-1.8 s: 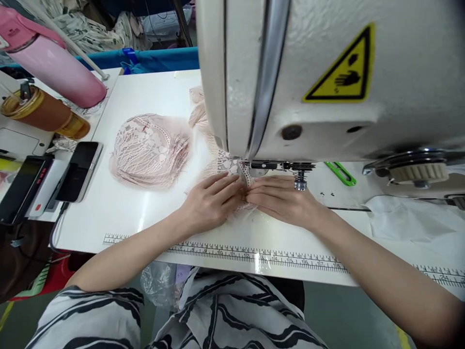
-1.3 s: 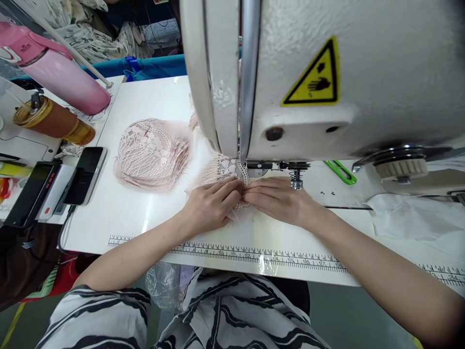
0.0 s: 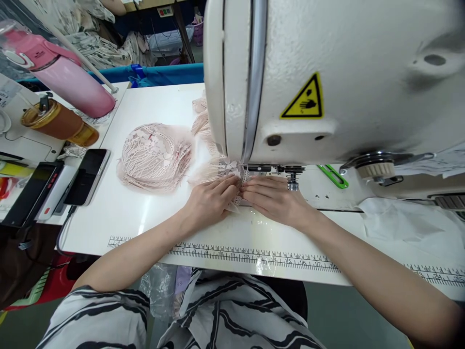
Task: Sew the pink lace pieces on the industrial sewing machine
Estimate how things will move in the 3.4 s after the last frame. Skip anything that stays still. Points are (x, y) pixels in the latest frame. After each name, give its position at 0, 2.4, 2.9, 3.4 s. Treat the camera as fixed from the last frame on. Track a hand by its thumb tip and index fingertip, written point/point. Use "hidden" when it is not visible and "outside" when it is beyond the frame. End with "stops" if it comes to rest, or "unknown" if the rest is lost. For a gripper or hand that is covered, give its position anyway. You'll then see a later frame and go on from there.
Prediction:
pink lace piece: (222, 174) (219, 168) stops
left hand: (225, 197)/(237, 193) (229, 190)/(242, 179) (229, 188)/(240, 176) (234, 190)/(242, 175)

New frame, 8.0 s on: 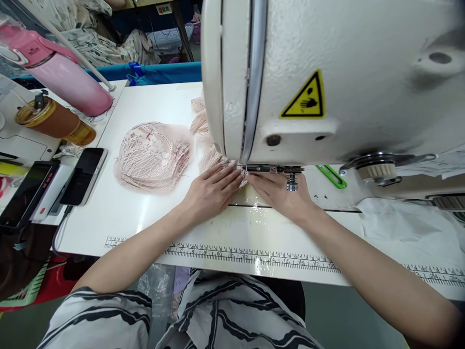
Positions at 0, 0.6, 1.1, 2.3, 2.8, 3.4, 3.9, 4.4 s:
pink lace piece: (153, 154) (153, 154) (153, 154) (153, 154) (153, 154) (153, 154) (163, 153) (230, 220)
left hand: (233, 189)/(246, 177) (227, 186)/(240, 174) (232, 187)/(240, 174) (237, 188)/(240, 170) (235, 186)/(236, 166) (200, 159)/(202, 144) (146, 147)/(151, 156) (250, 237)/(251, 232)
right hand: (253, 183)/(244, 177) (248, 188)/(243, 179) (248, 185)/(245, 174) (249, 183)/(245, 173) (254, 180)/(251, 173) (258, 174)/(265, 176) stops

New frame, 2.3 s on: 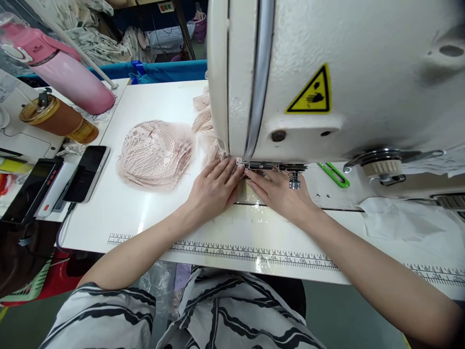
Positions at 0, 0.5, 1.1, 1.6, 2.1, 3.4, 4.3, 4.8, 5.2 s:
pink lace piece: (155, 152) (155, 152) (155, 152) (164, 151) (232, 218) (233, 220) (231, 207) (224, 200) (224, 187)
left hand: (238, 186)/(242, 169) (237, 184)/(238, 164) (202, 157)/(204, 142) (149, 145)/(153, 154) (252, 235)/(253, 230) (243, 187)/(241, 186) (239, 178)/(240, 174) (237, 198)/(249, 178) (236, 187)/(247, 172)
right hand: (251, 182)/(247, 171) (255, 178)/(252, 171) (260, 172)/(266, 174) (261, 171)/(266, 174) (262, 170)/(263, 173) (251, 200)/(243, 176) (253, 192)/(256, 194) (261, 186)/(252, 183) (261, 187)/(247, 179)

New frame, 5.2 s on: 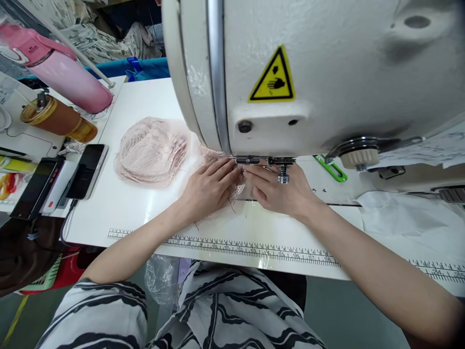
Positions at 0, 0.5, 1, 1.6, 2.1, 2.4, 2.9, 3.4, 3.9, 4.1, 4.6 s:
pink lace piece: (219, 182) (218, 181) (219, 179) (214, 182) (215, 178) (218, 169) (222, 169) (222, 172) (220, 168) stops
left hand: (229, 182)/(241, 167) (229, 181)/(241, 168) (230, 181)/(242, 167) (213, 245)/(213, 231) (194, 192)/(195, 185) (217, 184)/(219, 191) (228, 184)/(233, 183) (227, 188)/(242, 174) (223, 186)/(242, 174) (219, 186)/(241, 173) (218, 184)/(240, 169)

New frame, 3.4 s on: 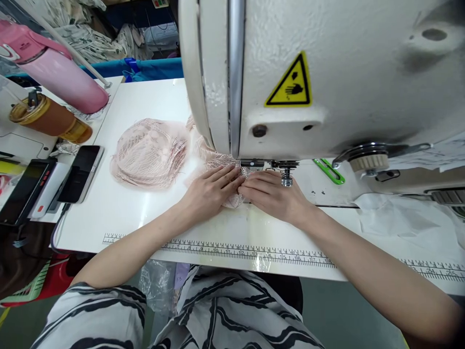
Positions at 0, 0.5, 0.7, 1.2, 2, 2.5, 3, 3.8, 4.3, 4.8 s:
pink lace piece: (223, 174) (221, 170) (220, 170) (219, 170) (221, 170) (221, 168) (216, 162) (213, 158) stops
left hand: (228, 191)/(243, 177) (224, 189)/(242, 177) (220, 189)/(242, 176) (218, 186)/(240, 172) (231, 189)/(240, 170) (233, 189)/(242, 171) (224, 189)/(240, 178) (226, 187)/(237, 170) (233, 191)/(237, 173) (232, 189)/(238, 172)
right hand: (249, 186)/(241, 191) (244, 191)/(236, 195) (242, 192)/(235, 195) (240, 189)/(235, 194) unknown

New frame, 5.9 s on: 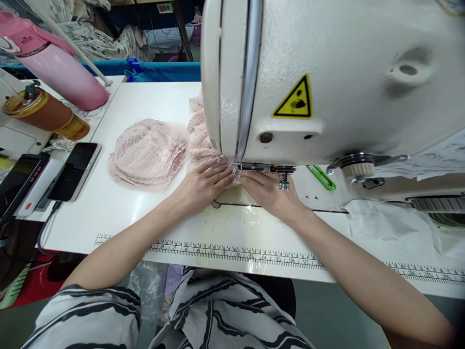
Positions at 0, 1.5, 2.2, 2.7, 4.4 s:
pink lace piece: (217, 162) (219, 171) (221, 175) (221, 174) (217, 167)
left hand: (222, 183)/(234, 178) (230, 201)/(241, 184) (224, 199)/(240, 180) (229, 197)/(240, 177) (229, 191)/(233, 188)
right hand: (252, 179)/(242, 181) (241, 204)/(237, 207) (236, 206)/(231, 209) (239, 201)/(233, 206) unknown

